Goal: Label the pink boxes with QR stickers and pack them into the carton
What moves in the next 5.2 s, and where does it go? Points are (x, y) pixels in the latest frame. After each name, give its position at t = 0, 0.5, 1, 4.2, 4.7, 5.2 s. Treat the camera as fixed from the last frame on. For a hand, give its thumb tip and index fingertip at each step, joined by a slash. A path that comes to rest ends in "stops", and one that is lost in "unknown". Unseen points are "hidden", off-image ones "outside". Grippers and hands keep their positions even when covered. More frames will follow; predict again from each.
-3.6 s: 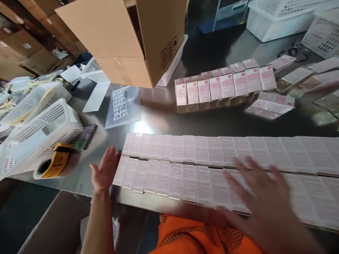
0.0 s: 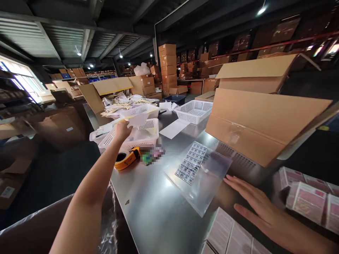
sheet of grey printed labels: (137, 121) (172, 128) (282, 195) hidden hidden (190, 168)
left hand: (135, 123)/(131, 123) (158, 121)/(161, 119) (224, 199)/(215, 174) unknown
right hand: (233, 205)/(223, 181) (196, 205)/(203, 157) (335, 198)/(307, 169) unknown

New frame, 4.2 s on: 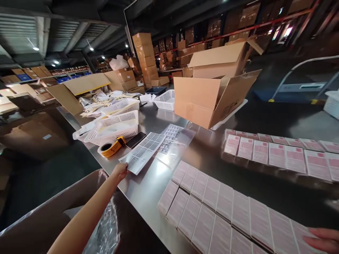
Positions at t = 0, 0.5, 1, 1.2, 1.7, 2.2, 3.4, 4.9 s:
sheet of grey printed labels: hidden hidden (164, 141) (164, 139) (159, 139) stops
QR sticker backing sheet: (169, 138) hidden hidden hidden hidden hidden (171, 139) (154, 247)

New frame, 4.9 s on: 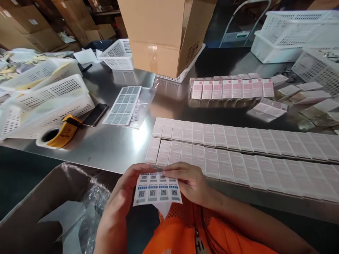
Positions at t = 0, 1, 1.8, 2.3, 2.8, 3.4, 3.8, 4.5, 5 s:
QR sticker backing sheet: (157, 189) (194, 178) hidden hidden hidden (193, 174) (191, 177) stops
QR sticker: (173, 177) (240, 159) (225, 163) stops
QR sticker: (163, 177) (199, 179) hidden hidden hidden (211, 172) (212, 167) (213, 162) (212, 162)
QR sticker: (154, 177) (192, 177) hidden hidden hidden (188, 171) (187, 175) stops
left hand: (131, 194)/(151, 171) (191, 172)/(185, 178) unknown
right hand: (169, 176)/(161, 176) (240, 160)/(241, 162) (228, 162)/(229, 162) (228, 162)/(232, 153) (223, 162)/(233, 150) (218, 165)/(216, 169) (211, 158)/(214, 165) (212, 154)/(214, 160) (211, 154)/(213, 160)

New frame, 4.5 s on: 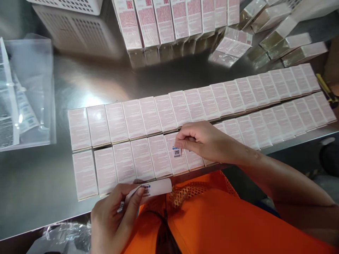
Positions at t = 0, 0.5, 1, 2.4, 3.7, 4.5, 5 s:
QR sticker backing sheet: (152, 189) (152, 188) (153, 188) (144, 203) (134, 197) (154, 219) (153, 209)
QR sticker: (177, 151) (176, 151) (176, 151) (169, 158) stops
QR sticker: (146, 190) (147, 189) (147, 189) (156, 158) hidden (152, 160) (152, 160)
left hand: (140, 188)/(141, 190) (140, 187)/(141, 190) (141, 186)/(142, 189) (129, 196)/(127, 217) (123, 197)/(126, 214) (142, 222)/(140, 231) (143, 212)/(137, 225)
right hand: (174, 142)/(178, 148) (173, 142)/(177, 148) (173, 141)/(176, 146) (155, 145)/(162, 151) (129, 209)/(131, 191) (133, 153)/(143, 154) (137, 152)/(147, 156)

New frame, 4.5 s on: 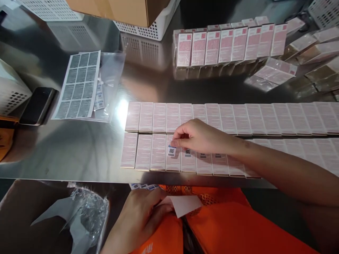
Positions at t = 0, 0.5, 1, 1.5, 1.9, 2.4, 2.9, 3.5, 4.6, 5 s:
QR sticker backing sheet: (177, 202) (178, 195) (151, 178) (141, 177) (143, 177) (127, 193) (132, 191) (142, 189) (146, 187) (141, 185)
QR sticker: hidden hidden hidden (159, 164) (159, 158) (160, 145) (159, 149) (159, 150) (157, 151) (157, 151)
QR sticker: hidden hidden hidden (148, 165) (149, 162) (132, 173) (137, 175) (147, 177) (151, 175) (148, 163)
QR sticker: hidden hidden hidden (136, 166) (139, 165) (121, 176) (127, 176) (137, 176) (142, 175) (136, 172)
QR sticker: hidden hidden hidden (124, 167) (128, 169) (110, 180) (117, 180) (127, 179) (132, 178) (126, 176)
left hand: (168, 201)/(165, 208) (169, 194)/(163, 202) (142, 177)/(140, 173) (115, 169)/(130, 159) (136, 172)/(136, 168) (117, 182)/(116, 180) (122, 182)/(120, 177) (132, 183)/(133, 180) (136, 180)/(137, 182) (131, 178)/(132, 180)
right hand: (171, 143)/(176, 148) (172, 144)/(177, 150) (167, 172)/(167, 150) (165, 164)/(147, 161) (158, 156)/(154, 155) (156, 137)/(163, 141) (157, 141)/(163, 149) (160, 141)/(162, 138) (152, 168)/(149, 161) (144, 165)/(148, 167)

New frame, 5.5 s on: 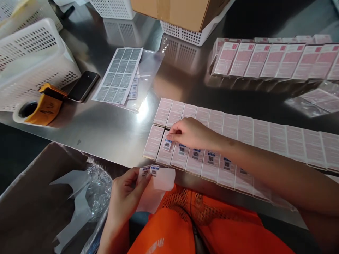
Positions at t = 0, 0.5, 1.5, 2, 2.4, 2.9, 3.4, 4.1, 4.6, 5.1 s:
QR sticker backing sheet: (157, 186) (158, 184) (157, 183) (157, 188) (158, 187) (159, 189) (171, 176) (176, 189) (174, 191) (147, 164)
QR sticker: (154, 171) (155, 170) (154, 141) (153, 139) stops
QR sticker: (146, 171) (147, 170) (144, 169) (144, 171) (146, 171) (145, 172) (164, 105) (164, 108) stops
left hand: (150, 174)/(149, 175) (153, 172)/(150, 173) (144, 168)/(149, 175) (144, 170)/(150, 172) (145, 169)/(152, 171) (146, 168)/(152, 173) (160, 178)/(157, 185) (158, 176)/(161, 181) (159, 177)/(160, 182) (139, 157)/(139, 151)
right hand: (167, 137)/(172, 143) (167, 138)/(171, 144) (155, 142)/(161, 146) (152, 134)/(158, 138) (153, 134)/(158, 138) (149, 151)/(151, 134) (164, 107)/(168, 109) (163, 105)/(167, 109) (163, 108)/(167, 109) (167, 158)/(159, 139)

